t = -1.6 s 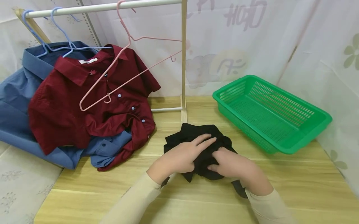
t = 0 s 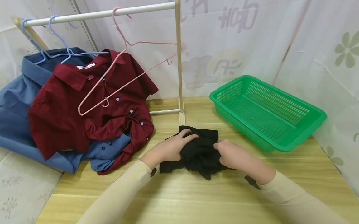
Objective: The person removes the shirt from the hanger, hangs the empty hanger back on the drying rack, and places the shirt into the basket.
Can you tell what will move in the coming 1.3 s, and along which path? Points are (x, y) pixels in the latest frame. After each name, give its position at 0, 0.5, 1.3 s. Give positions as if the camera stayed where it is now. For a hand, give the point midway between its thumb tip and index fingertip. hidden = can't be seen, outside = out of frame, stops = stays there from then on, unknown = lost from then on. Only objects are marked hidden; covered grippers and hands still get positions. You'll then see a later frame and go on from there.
black shirt: (199, 151) (212, 125) (269, 64)
left hand: (197, 146) (205, 119) (258, 57)
right hand: (227, 155) (241, 123) (313, 58)

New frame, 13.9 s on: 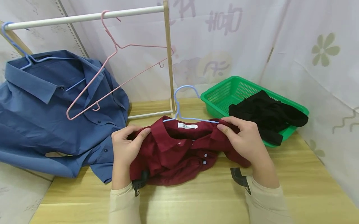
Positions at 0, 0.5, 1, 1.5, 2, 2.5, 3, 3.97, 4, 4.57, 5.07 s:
light blue hanger: (179, 120) (181, 121) (182, 122) (177, 122) (173, 122) (166, 126) (167, 127) (183, 132) (183, 131) (188, 130) (194, 126)
left hand: (153, 131) (156, 132) (157, 132) (152, 132) (150, 134) (154, 132) (158, 133) (173, 136) (173, 136) (171, 137) (160, 136)
right hand: (225, 125) (223, 127) (222, 127) (222, 126) (226, 127) (218, 129) (215, 129) (197, 133) (197, 133) (202, 131) (210, 127)

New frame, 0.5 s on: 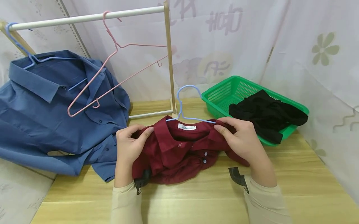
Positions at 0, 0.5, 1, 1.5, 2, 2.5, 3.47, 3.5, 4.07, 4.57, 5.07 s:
light blue hanger: (181, 120) (182, 120) (177, 121) (173, 121) (166, 124) (167, 126) (184, 130) (183, 130) (188, 129) (194, 125) (199, 122)
left hand: (157, 130) (158, 131) (152, 131) (151, 133) (155, 131) (159, 131) (173, 134) (173, 134) (172, 135) (161, 134) unknown
right hand: (223, 126) (222, 125) (222, 125) (226, 126) (218, 128) (215, 128) (197, 132) (197, 132) (202, 130) (209, 126) (214, 123)

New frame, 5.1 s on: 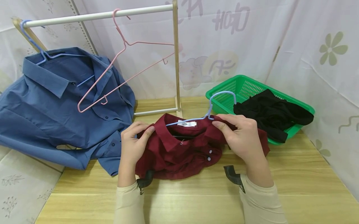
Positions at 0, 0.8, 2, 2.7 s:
light blue hanger: (206, 119) (210, 118) (215, 115) (211, 116)
right hand: (221, 120) (225, 119) (227, 115) (222, 117)

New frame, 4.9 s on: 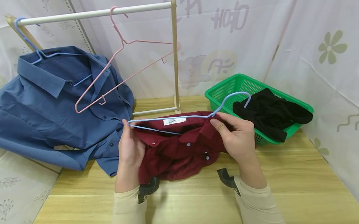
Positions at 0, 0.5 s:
light blue hanger: (209, 118) (203, 123)
left hand: (140, 119) (148, 121)

